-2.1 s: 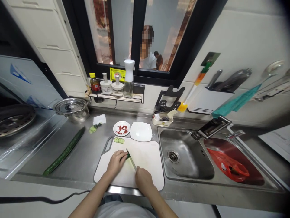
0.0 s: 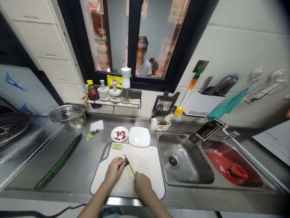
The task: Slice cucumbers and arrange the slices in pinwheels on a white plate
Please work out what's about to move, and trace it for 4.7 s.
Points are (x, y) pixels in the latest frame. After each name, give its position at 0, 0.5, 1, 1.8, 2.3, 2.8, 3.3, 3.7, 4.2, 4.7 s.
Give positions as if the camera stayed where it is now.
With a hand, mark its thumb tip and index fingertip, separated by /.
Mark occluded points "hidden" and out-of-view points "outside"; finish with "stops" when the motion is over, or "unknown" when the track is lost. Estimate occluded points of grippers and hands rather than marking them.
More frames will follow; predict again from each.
kitchen knife with black handle: (131, 168) (130, 164) (135, 172) (142, 166) (144, 172) (144, 168) (144, 168) (144, 169) (139, 166) (136, 163)
round cucumber slice: hidden hidden hidden (133, 160) (130, 157) (123, 148) stops
left hand: (125, 162)/(127, 161) (125, 162)/(127, 161) (124, 162)/(126, 160) (131, 159)/(131, 155) (128, 157)/(128, 157) (121, 147)/(122, 147) (121, 148)/(122, 147) (121, 148)/(122, 146) (124, 163)/(126, 161) (124, 165)/(126, 162)
right hand: (139, 179)/(136, 177) (137, 173)/(134, 172) (145, 183)/(142, 183) (152, 173)/(149, 164) (156, 180)/(152, 170) (156, 177)/(152, 170) (156, 178)/(151, 171) (155, 178)/(151, 172) (146, 174)/(143, 178) (140, 171)/(139, 174)

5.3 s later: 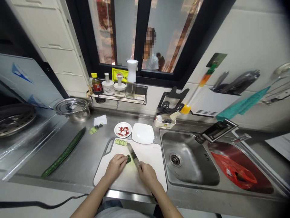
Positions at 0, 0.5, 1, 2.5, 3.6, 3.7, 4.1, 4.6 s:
kitchen knife with black handle: (135, 157) (133, 155) (132, 156) (134, 165) (132, 161) (132, 161) (134, 165) (132, 162)
right hand: (140, 165)/(139, 168) (139, 164)/(138, 165) (138, 165)/(137, 166) (142, 175)/(139, 175) (139, 171)/(136, 171) (138, 170)/(136, 170) (141, 176)/(138, 175) (139, 173)/(136, 172)

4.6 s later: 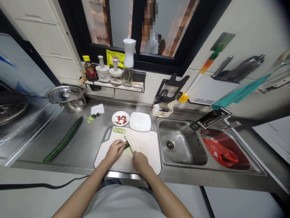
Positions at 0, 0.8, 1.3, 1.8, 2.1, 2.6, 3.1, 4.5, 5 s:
kitchen knife with black handle: (130, 148) (132, 149) (131, 149) (131, 148) (132, 150) (134, 154) (131, 146) (140, 146) (141, 146)
round cucumber slice: hidden hidden hidden hidden hidden hidden hidden (132, 140) (126, 132)
left hand: (125, 145)/(128, 143) (125, 145)/(128, 143) (125, 145)/(128, 143) (125, 145)/(128, 143) (125, 145)/(128, 143) (125, 145)/(128, 143) (125, 145)/(128, 143) (129, 139)/(129, 138) (123, 132)/(124, 131)
right hand: (137, 157)/(135, 156) (137, 159)/(136, 158) (137, 158)/(135, 158) (136, 157)/(135, 156) (138, 160)/(136, 159) (140, 164)/(138, 164) (137, 155)/(135, 155) (149, 151)/(146, 144) (153, 154)/(149, 146)

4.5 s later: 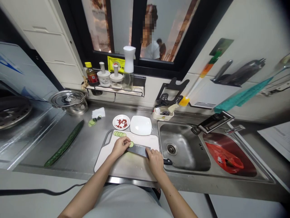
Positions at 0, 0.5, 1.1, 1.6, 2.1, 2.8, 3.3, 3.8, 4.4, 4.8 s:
kitchen knife with black handle: (140, 151) (142, 151) (141, 150) (141, 150) (141, 150) (140, 150) (135, 150) (132, 149) (131, 149) (132, 152)
round cucumber slice: (131, 144) (126, 136) stops
left hand: (129, 143)/(129, 142) (123, 135)/(124, 135) (125, 137)/(125, 134) (122, 137)/(123, 133) (122, 140)/(123, 139) (121, 145)/(122, 145) (124, 148)/(126, 147) stops
right hand: (149, 155)/(147, 149) (153, 159)/(149, 151) (152, 158)/(149, 151) (151, 158)/(148, 152) (150, 159)/(148, 154) (148, 156)/(146, 154) (139, 157)/(139, 159) (137, 157)/(136, 158) (137, 158)/(135, 158) (138, 160)/(136, 161)

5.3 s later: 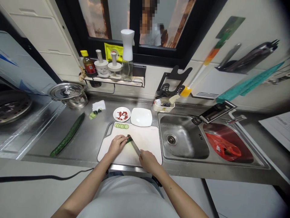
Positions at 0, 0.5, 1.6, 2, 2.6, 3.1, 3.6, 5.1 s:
kitchen knife with black handle: (135, 147) (133, 143) (133, 145) (133, 144) (132, 144) (130, 140) (133, 145) (131, 142)

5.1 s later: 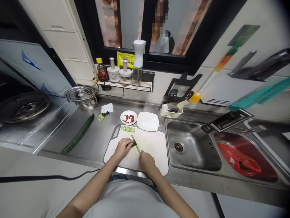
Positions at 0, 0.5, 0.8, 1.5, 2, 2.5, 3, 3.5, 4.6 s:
kitchen knife with black handle: (137, 147) (137, 145) (142, 149) (145, 148) (147, 150) (149, 151) (149, 152) (148, 151) (145, 144)
round cucumber slice: hidden hidden (140, 144) (139, 142) (138, 145) (134, 132) stops
left hand: (133, 143)/(135, 142) (132, 143)/(135, 142) (133, 143)/(134, 142) (131, 137)/(132, 135) (137, 144)/(138, 143) (131, 132)/(132, 129) (134, 131)/(134, 129) (134, 131)/(135, 131) (129, 142)/(130, 140)
right hand: (143, 156)/(141, 155) (143, 153)/(141, 153) (148, 158)/(147, 158) (156, 156)/(153, 150) (158, 157)/(155, 149) (160, 161)/(158, 154) (160, 160)/(158, 155) (159, 160)/(157, 155) (148, 152)/(147, 154)

